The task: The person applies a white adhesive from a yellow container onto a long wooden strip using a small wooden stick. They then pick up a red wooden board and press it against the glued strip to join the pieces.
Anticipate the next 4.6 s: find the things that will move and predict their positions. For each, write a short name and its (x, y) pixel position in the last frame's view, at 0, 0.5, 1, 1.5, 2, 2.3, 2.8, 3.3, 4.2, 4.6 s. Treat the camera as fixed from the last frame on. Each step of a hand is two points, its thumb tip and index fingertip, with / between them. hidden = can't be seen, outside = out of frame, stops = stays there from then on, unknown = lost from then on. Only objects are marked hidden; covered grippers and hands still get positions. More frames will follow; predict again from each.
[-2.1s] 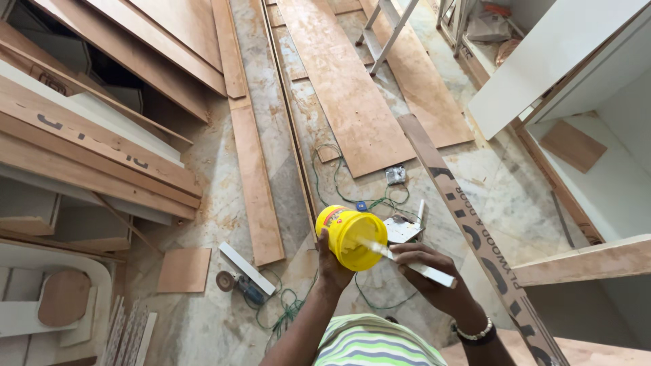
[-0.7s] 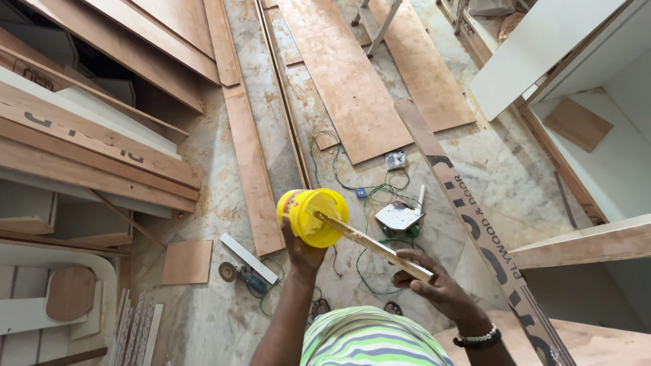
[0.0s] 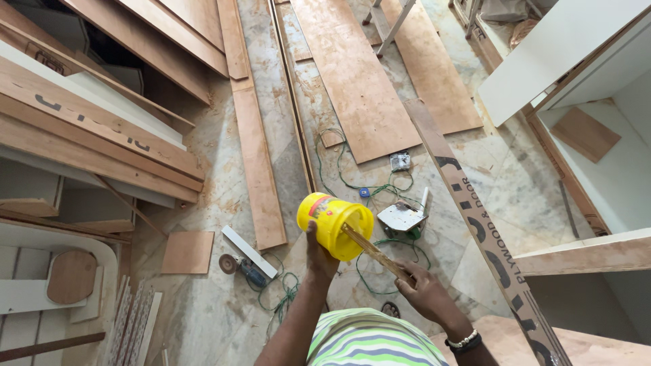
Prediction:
yellow adhesive container: (336, 226) (325, 221) (326, 221) (333, 226) (334, 232) (329, 242) (326, 240) (327, 238) (328, 247) (329, 257)
small wooden stick: (377, 254) (377, 247) (389, 237) (427, 224) (429, 154) (424, 159) (429, 172) (428, 203) (445, 256) (459, 276)
left hand: (310, 222)/(328, 206) (294, 220)/(320, 203) (295, 221)/(321, 203) (302, 225)/(327, 210) (303, 231)/(330, 216) (298, 240)/(324, 224) (295, 238)/(320, 221) (297, 233)/(323, 219) (299, 237)/(330, 228) (301, 245)/(333, 239)
right hand: (397, 282)/(396, 261) (403, 283)/(401, 263) (416, 273)/(400, 261) (444, 249)/(415, 248) (429, 169)/(417, 172) (424, 166)/(415, 171) (427, 184)/(421, 186) (419, 219)/(417, 221) (449, 274)/(430, 266) (467, 294)/(448, 283)

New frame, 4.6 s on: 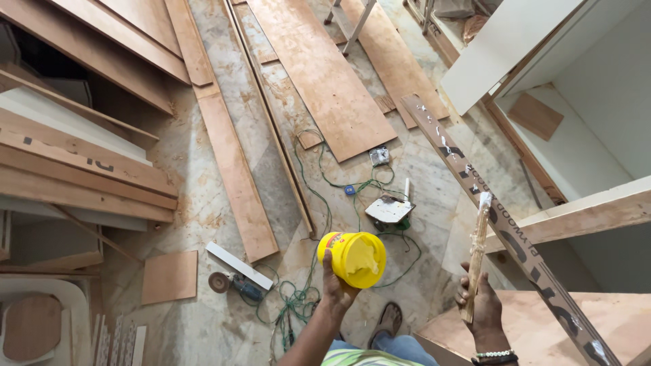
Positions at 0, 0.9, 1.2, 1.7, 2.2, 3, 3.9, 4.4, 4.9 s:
yellow adhesive container: (352, 258) (375, 325) (376, 318) (375, 322) (386, 321) (389, 324) (385, 329) (395, 359) outside
small wooden stick: (476, 256) (511, 281) (518, 287) (516, 293) (527, 303) (524, 321) outside outside outside
left hand: (323, 250)/(351, 240) (361, 331)/(381, 307) (363, 325)/(380, 300) (364, 328)/(381, 304) (374, 328)/(392, 304) (376, 329)/(393, 307) (370, 338)/(390, 316) outside/(406, 354) outside
right hand: (487, 272)/(465, 264) (498, 308)/(501, 289) (508, 313)/(496, 297) (511, 315)/(489, 308) (520, 329)/(493, 315) (518, 343)/(494, 330) outside outside outside

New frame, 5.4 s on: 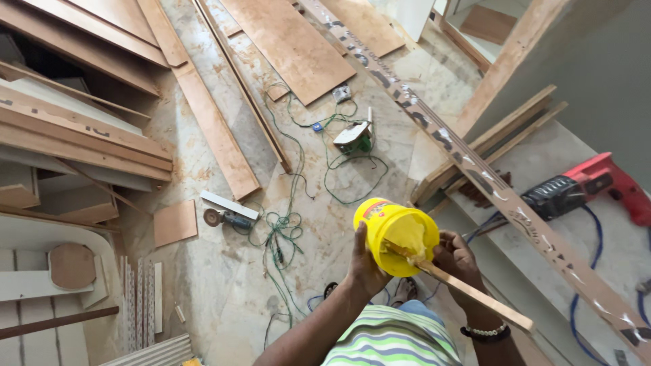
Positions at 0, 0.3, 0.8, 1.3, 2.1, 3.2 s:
yellow adhesive container: (397, 236) (432, 244) (620, 245) (645, 255) (621, 246) (621, 246)
small wooden stick: (460, 286) (515, 317) outside outside outside hidden
long printed plywood strip: (463, 160) (463, 160) (463, 160) (463, 160) (456, 205) (393, 211)
left hand: (356, 224)/(396, 221) (397, 226)/(439, 232) (434, 223)/(450, 230) (444, 234)/(453, 240) (432, 246)/(435, 250) (408, 254)/(412, 243)
right hand: (438, 247)/(431, 240) (483, 260)/(475, 251) outside outside (550, 314)/(574, 288) (437, 281)/(433, 275)

